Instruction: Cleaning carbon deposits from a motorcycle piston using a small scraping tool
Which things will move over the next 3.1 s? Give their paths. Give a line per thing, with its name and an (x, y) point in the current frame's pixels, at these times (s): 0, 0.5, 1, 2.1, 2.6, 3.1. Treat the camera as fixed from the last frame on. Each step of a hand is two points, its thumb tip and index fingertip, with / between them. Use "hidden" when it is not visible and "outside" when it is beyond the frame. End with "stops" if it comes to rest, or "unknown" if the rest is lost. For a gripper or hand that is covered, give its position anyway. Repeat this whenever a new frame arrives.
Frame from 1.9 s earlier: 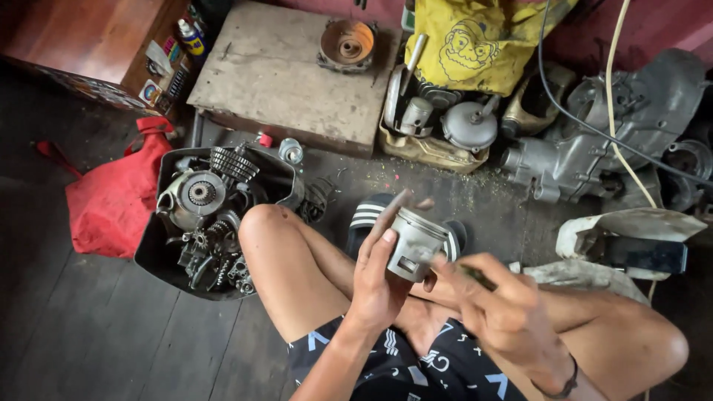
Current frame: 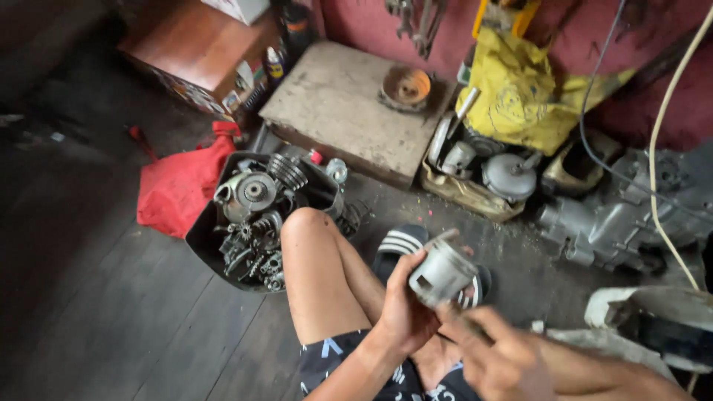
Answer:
silver motorcycle piston: (441, 275) (443, 278) (469, 287) (465, 268) (469, 256) (467, 255)
small green-handled scraping brush: hidden hidden (526, 306) (507, 326) (520, 305) (520, 296)
left hand: (417, 252)/(453, 231) (420, 254)/(457, 234) (447, 273)/(476, 249) (440, 244)/(476, 227) (443, 229)/(479, 214) (441, 225)/(473, 206)

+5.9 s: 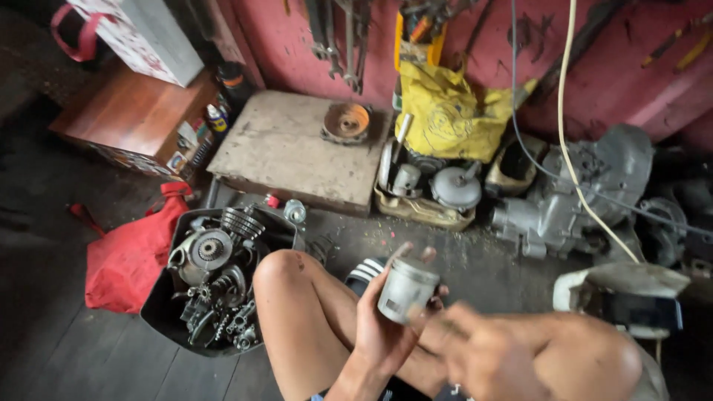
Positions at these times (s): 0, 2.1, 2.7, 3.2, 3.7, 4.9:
silver motorcycle piston: (407, 292) (417, 292) (396, 295) (402, 295) (390, 286) (393, 282)
small green-handled scraping brush: (446, 326) (458, 323) (464, 303) (428, 350) (423, 321) (457, 301)
left hand: (388, 274)/(411, 244) (390, 285)/(424, 252) (376, 287)/(402, 250) (380, 283)/(402, 247) (366, 269)/(396, 236) (355, 277)/(386, 234)
right hand: (443, 349)/(413, 320) (462, 329)/(439, 300) (480, 335)/(461, 335) (461, 377)/(426, 354) (438, 344)/(403, 307) (448, 335)/(414, 315)

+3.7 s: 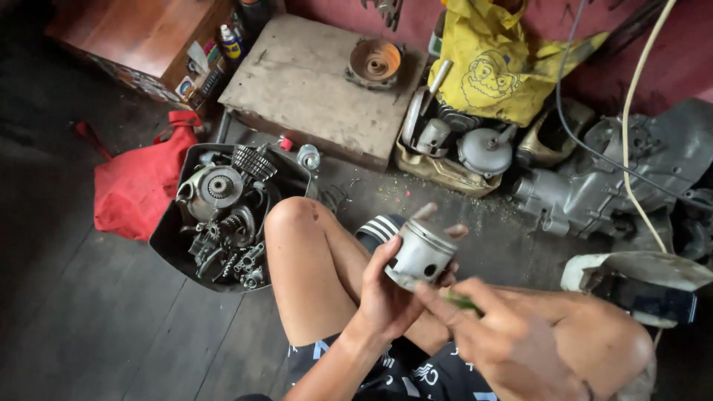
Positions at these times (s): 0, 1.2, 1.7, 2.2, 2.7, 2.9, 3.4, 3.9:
silver motorcycle piston: (420, 256) (423, 252) (430, 266) (427, 269) (420, 254) (424, 228) (425, 227) (417, 222)
small green-handled scraping brush: (452, 297) (492, 280) (500, 280) (480, 309) (547, 272) (532, 297) (448, 330) (495, 325)
left hand: (397, 236)/(432, 203) (383, 243)/(420, 198) (450, 307)/(431, 215) (441, 296)/(431, 218) (435, 311)/(419, 204) (401, 310)/(420, 174) (408, 312)/(417, 170) (415, 305)/(409, 168)
right hand: (465, 321)/(433, 281) (476, 313)/(444, 289) (493, 310)/(455, 263) (500, 321)/(445, 277) (521, 279)/(523, 230) (487, 306)/(491, 263) (410, 328)/(418, 291) (436, 321)/(453, 322)

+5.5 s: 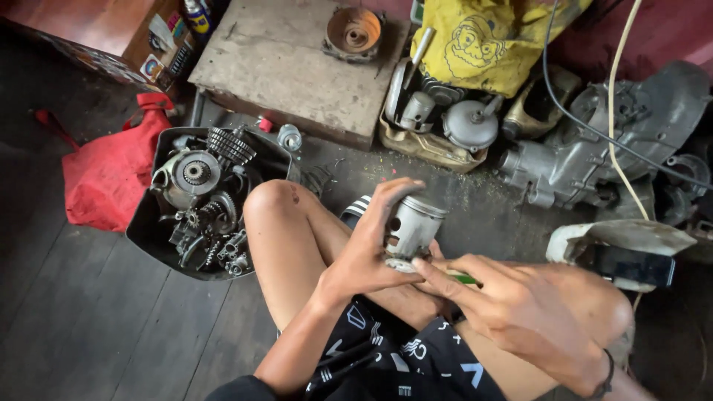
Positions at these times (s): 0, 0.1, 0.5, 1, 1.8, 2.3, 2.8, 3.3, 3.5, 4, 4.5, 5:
silver motorcycle piston: (412, 232) (412, 226) (411, 233) (407, 232) (407, 243) (410, 249) (409, 245) (409, 247) (407, 248) (410, 247) (415, 255) (413, 256)
small green-handled scraping brush: (457, 277) (486, 243) (464, 269) (473, 254) (461, 277) (451, 291) (461, 276) (467, 251) (451, 267) (472, 256) (453, 276) (443, 290)
left hand: (424, 273)/(418, 184) (423, 267)/(418, 184) (429, 268)/(418, 189) (422, 273)/(411, 190) (420, 273)/(410, 199) (421, 277)/(416, 204) (417, 281)/(414, 205) (416, 284)/(416, 207) (417, 287)/(418, 207) (415, 290)/(420, 204) (420, 293)/(421, 209) (418, 294)/(419, 210)
right hand: (519, 274)/(467, 240) (503, 273)/(444, 236) (476, 289)/(429, 247) (482, 289)/(431, 254) (494, 294)/(441, 255) (490, 299)/(456, 261) (469, 306)/(435, 269) (494, 292)/(464, 287) (472, 290)/(441, 266) (470, 321)/(437, 278) (471, 278)/(445, 267) (469, 278)/(449, 266)

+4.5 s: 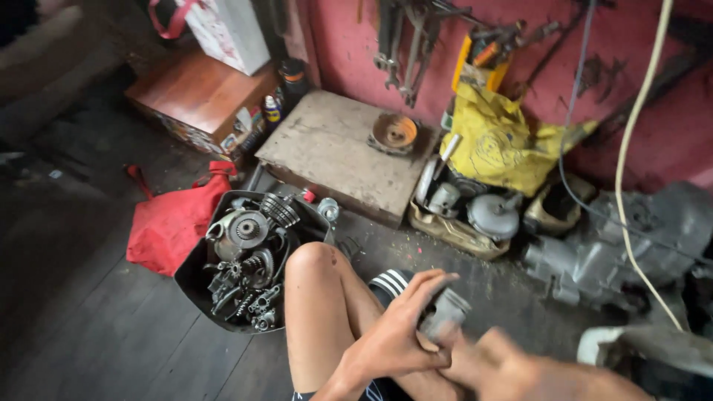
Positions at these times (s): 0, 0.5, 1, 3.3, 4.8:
silver motorcycle piston: (444, 315) (443, 317) (439, 313) (433, 311) (441, 291)
small green-handled scraping brush: (479, 349) (469, 363) (478, 345) (475, 354) (493, 314)
left hand: (446, 354)/(453, 274) (444, 356)/(451, 275) (442, 355)/(449, 277) (435, 351)/(439, 268) (452, 329)/(449, 255)
right hand: (497, 354)/(471, 338) (495, 355)/(475, 339) (454, 365)/(436, 351) (463, 347)/(439, 342) (494, 349)/(477, 344)

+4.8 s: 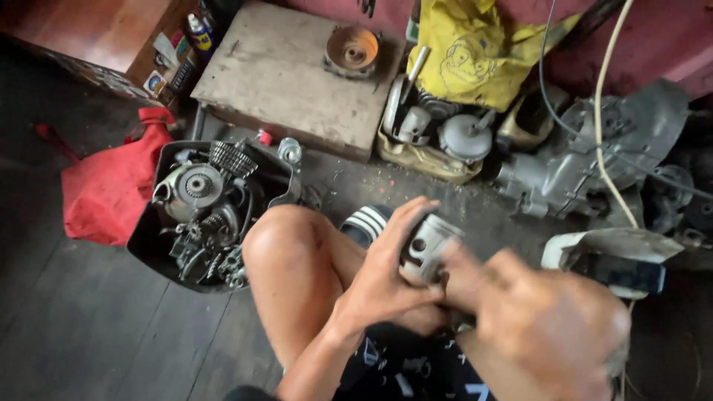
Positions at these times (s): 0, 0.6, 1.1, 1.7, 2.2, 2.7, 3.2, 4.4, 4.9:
silver motorcycle piston: (428, 248) (449, 270) (455, 274) (444, 257) (447, 261) (451, 263) (444, 262) stops
small green-handled scraping brush: (486, 271) (531, 295) (503, 315) (521, 280) (509, 302) (500, 311) (482, 312) (507, 299) (518, 290)
left hand: (440, 287)/(437, 208) (460, 307)/(458, 224) (465, 314)/(465, 225) (455, 298)/(455, 221) (462, 301)/(458, 216) (461, 306)/(459, 222) (460, 306)/(455, 223) (449, 310)/(454, 219) (453, 301)/(449, 215)
right hand: (486, 306)/(469, 304) (512, 325)/(474, 277) (507, 323)/(477, 271) (506, 316)/(471, 282) (508, 332)/(467, 278) (503, 324)/(471, 286) (488, 321)/(455, 291) (498, 327)/(467, 282) (499, 327)/(484, 306)

